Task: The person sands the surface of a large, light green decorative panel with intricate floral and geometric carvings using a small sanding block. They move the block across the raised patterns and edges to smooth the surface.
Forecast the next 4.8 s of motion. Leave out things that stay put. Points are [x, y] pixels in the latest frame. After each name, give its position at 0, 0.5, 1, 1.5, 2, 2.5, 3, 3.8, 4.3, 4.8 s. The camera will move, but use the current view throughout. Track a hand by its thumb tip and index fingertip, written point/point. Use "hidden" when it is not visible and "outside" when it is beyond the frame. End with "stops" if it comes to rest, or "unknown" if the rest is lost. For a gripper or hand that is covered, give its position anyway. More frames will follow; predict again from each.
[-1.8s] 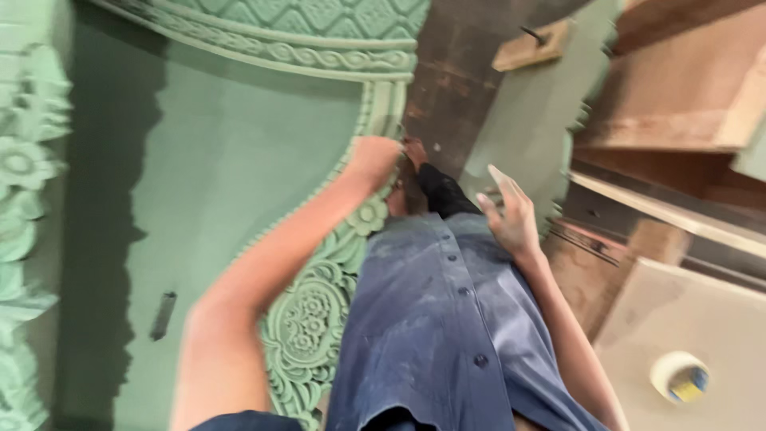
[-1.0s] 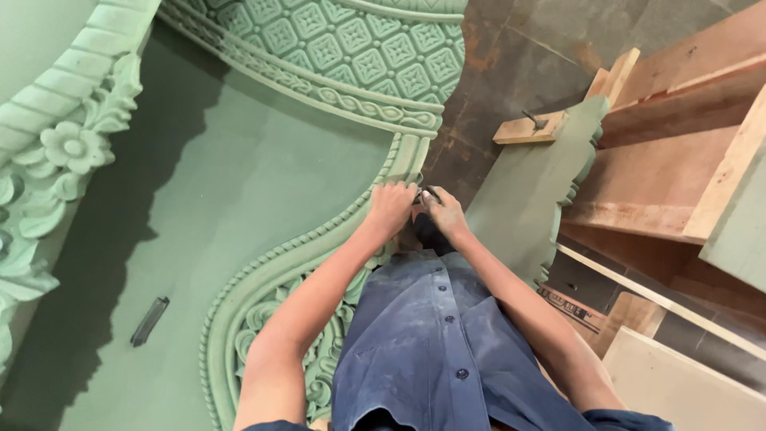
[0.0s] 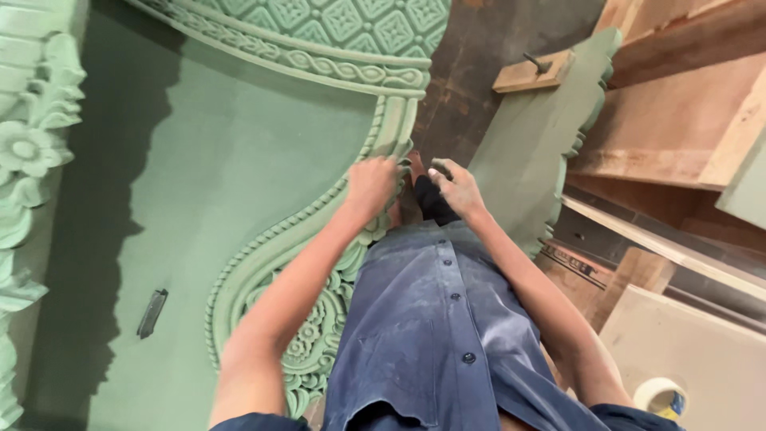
small dark grey sanding pad: [402, 164] [401, 140] [404, 139] [403, 141] [406, 145] [416, 162] [421, 148] [444, 125] [428, 117] [419, 159]
left hand: [399, 170]/[390, 172] [399, 136]/[392, 144] [405, 143]/[393, 144] [404, 148]/[396, 147] [399, 151]/[395, 150] [411, 177]/[409, 181] [381, 175]/[377, 185] [386, 178]/[382, 191] [375, 179]/[373, 189] [368, 194]/[365, 205]
right hand: [432, 174]/[434, 165] [417, 173]/[420, 143] [424, 162]/[427, 144] [430, 165]/[434, 150] [427, 172]/[430, 155] [410, 157]/[414, 160] [412, 142]/[420, 140] [435, 111]/[440, 113] [420, 114]/[429, 115] [422, 167]/[410, 156]

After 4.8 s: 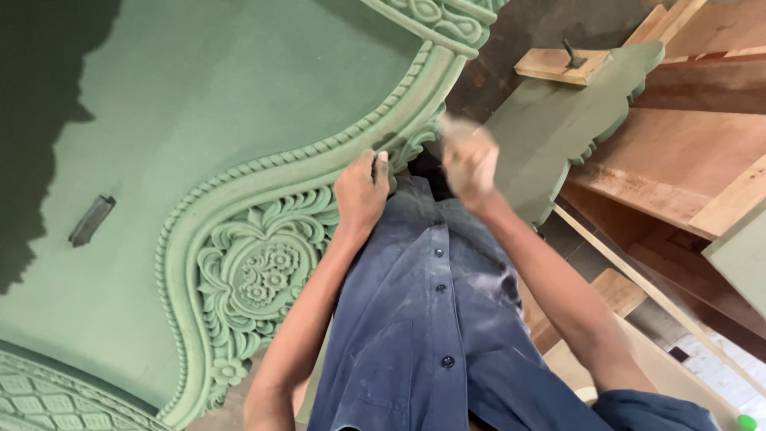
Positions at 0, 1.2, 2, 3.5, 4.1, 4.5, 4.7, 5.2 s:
small dark grey sanding pad: [445, 127] [384, 189] [376, 206] [393, 177] [356, 215] [341, 212] [333, 210] [312, 259]
left hand: [384, 153]/[376, 163] [360, 239]/[340, 212] [359, 237]/[338, 221] [345, 244]/[347, 236] [360, 268]/[336, 245] [359, 282]/[333, 267] [361, 297]/[328, 292] [375, 299]/[341, 305]
right hand: [446, 137]/[437, 121] [366, 211]/[359, 176] [381, 210]/[368, 196] [402, 202]/[386, 176] [378, 233]/[350, 212] [387, 247]/[343, 245] [373, 219]/[322, 217] [352, 247]/[316, 264]

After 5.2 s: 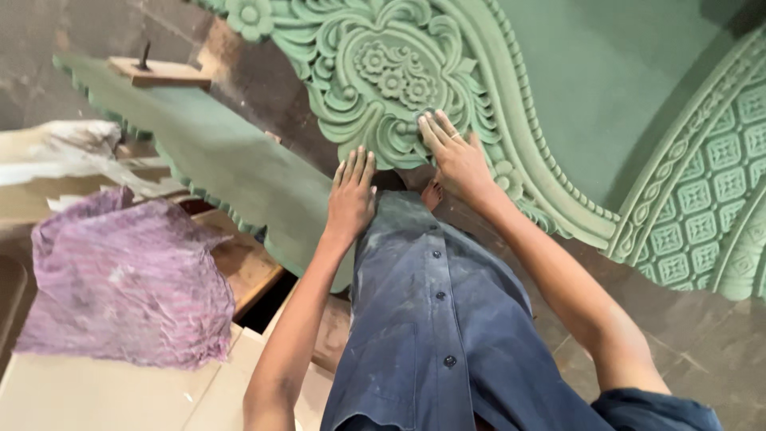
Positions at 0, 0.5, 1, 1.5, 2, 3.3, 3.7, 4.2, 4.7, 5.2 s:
small dark grey sanding pad: [429, 122] [391, 117] [378, 110] [363, 95] [383, 113] [422, 125] [423, 129] [452, 77] [441, 66] [442, 60]
left hand: [372, 191]/[368, 155] [369, 184]/[370, 148] [372, 180]/[375, 145] [376, 182]/[377, 151] [374, 183]/[379, 148] [394, 151]/[396, 120] [402, 152]/[409, 119] [403, 133]/[407, 102] [401, 109]/[389, 78] [405, 82]/[395, 50]
right hand: [441, 163]/[424, 127] [397, 134]/[384, 107] [388, 123]/[376, 97] [366, 114]/[361, 81] [378, 126]/[374, 95] [433, 150]/[412, 114] [418, 141]/[425, 112] [442, 78]/[461, 87] [428, 60]/[444, 64] [421, 51]/[435, 52]

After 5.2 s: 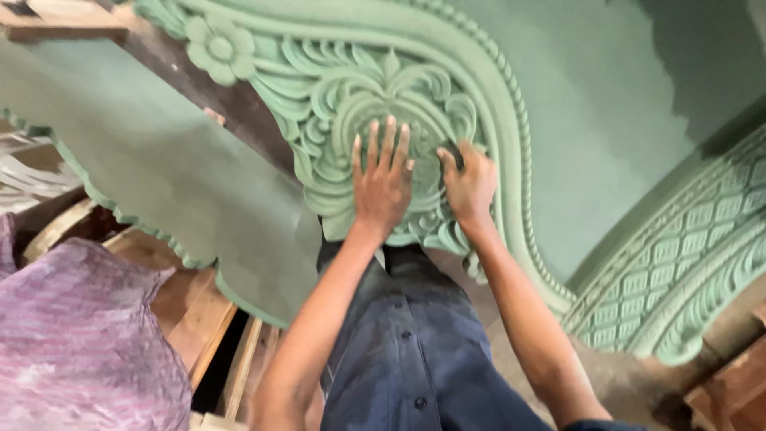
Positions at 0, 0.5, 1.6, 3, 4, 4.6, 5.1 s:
small dark grey sanding pad: [455, 153] [419, 110] [433, 114] [458, 180] [453, 191] [406, 206] [365, 217]
left hand: [410, 167]/[404, 132] [409, 162]/[397, 128] [400, 155]/[384, 123] [402, 155]/[391, 124] [415, 173]/[417, 138] [397, 238]/[408, 197] [402, 222]/[403, 193]
right hand: [433, 138]/[447, 141] [416, 119]/[435, 119] [404, 114]/[421, 107] [441, 172]/[457, 183] [443, 180]/[443, 193] [415, 200]/[412, 220] [517, 201]/[536, 196]

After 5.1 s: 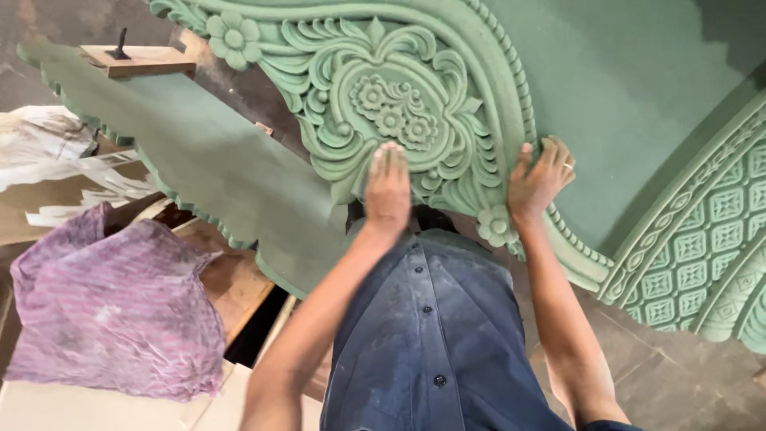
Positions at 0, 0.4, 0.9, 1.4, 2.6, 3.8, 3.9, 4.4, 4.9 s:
small dark grey sanding pad: [369, 175] [378, 167] [426, 174] [378, 153] [345, 131] [358, 130] [359, 133] [346, 132] [332, 114]
left hand: [405, 177]/[402, 148] [409, 167]/[401, 140] [439, 183]/[441, 155] [374, 165]/[385, 138] [354, 152]/[368, 127] [360, 146]/[362, 113] [362, 151]/[366, 120] [338, 146]/[367, 126] [334, 131]/[357, 108]

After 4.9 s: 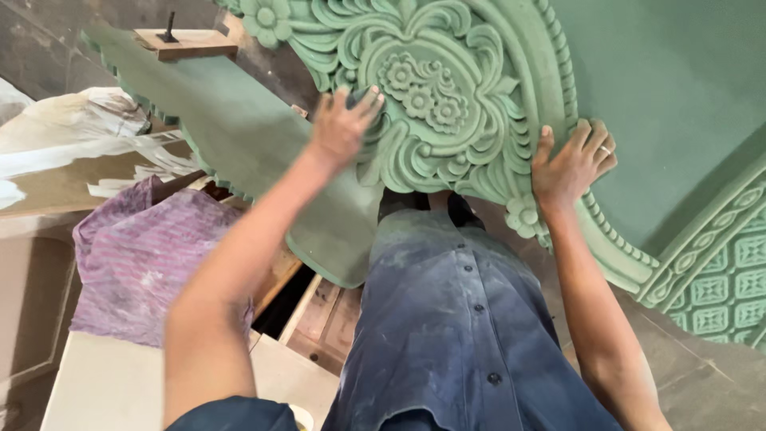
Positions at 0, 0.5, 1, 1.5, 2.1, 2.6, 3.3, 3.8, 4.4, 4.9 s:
small dark grey sanding pad: [360, 99] [368, 105] [367, 74] [366, 100] [369, 88] [358, 74] [372, 61] [373, 56] [408, 35] [418, 43]
left hand: [361, 116]/[386, 94] [375, 107]/[353, 117] [373, 70]/[357, 78] [379, 90]/[360, 95] [378, 99]/[370, 74] [368, 76]/[349, 81] [373, 68]/[361, 61] [378, 58]/[375, 51] [403, 47]/[417, 36] [416, 57]/[413, 30]
right hand: [545, 132]/[577, 125] [493, 113]/[535, 92] [456, 86]/[483, 61] [457, 84]/[484, 57] [456, 89]/[483, 63] [454, 87]/[483, 61] [429, 73]/[478, 58] [427, 69]/[480, 54] [450, 66]/[479, 54] [466, 70]/[489, 60]

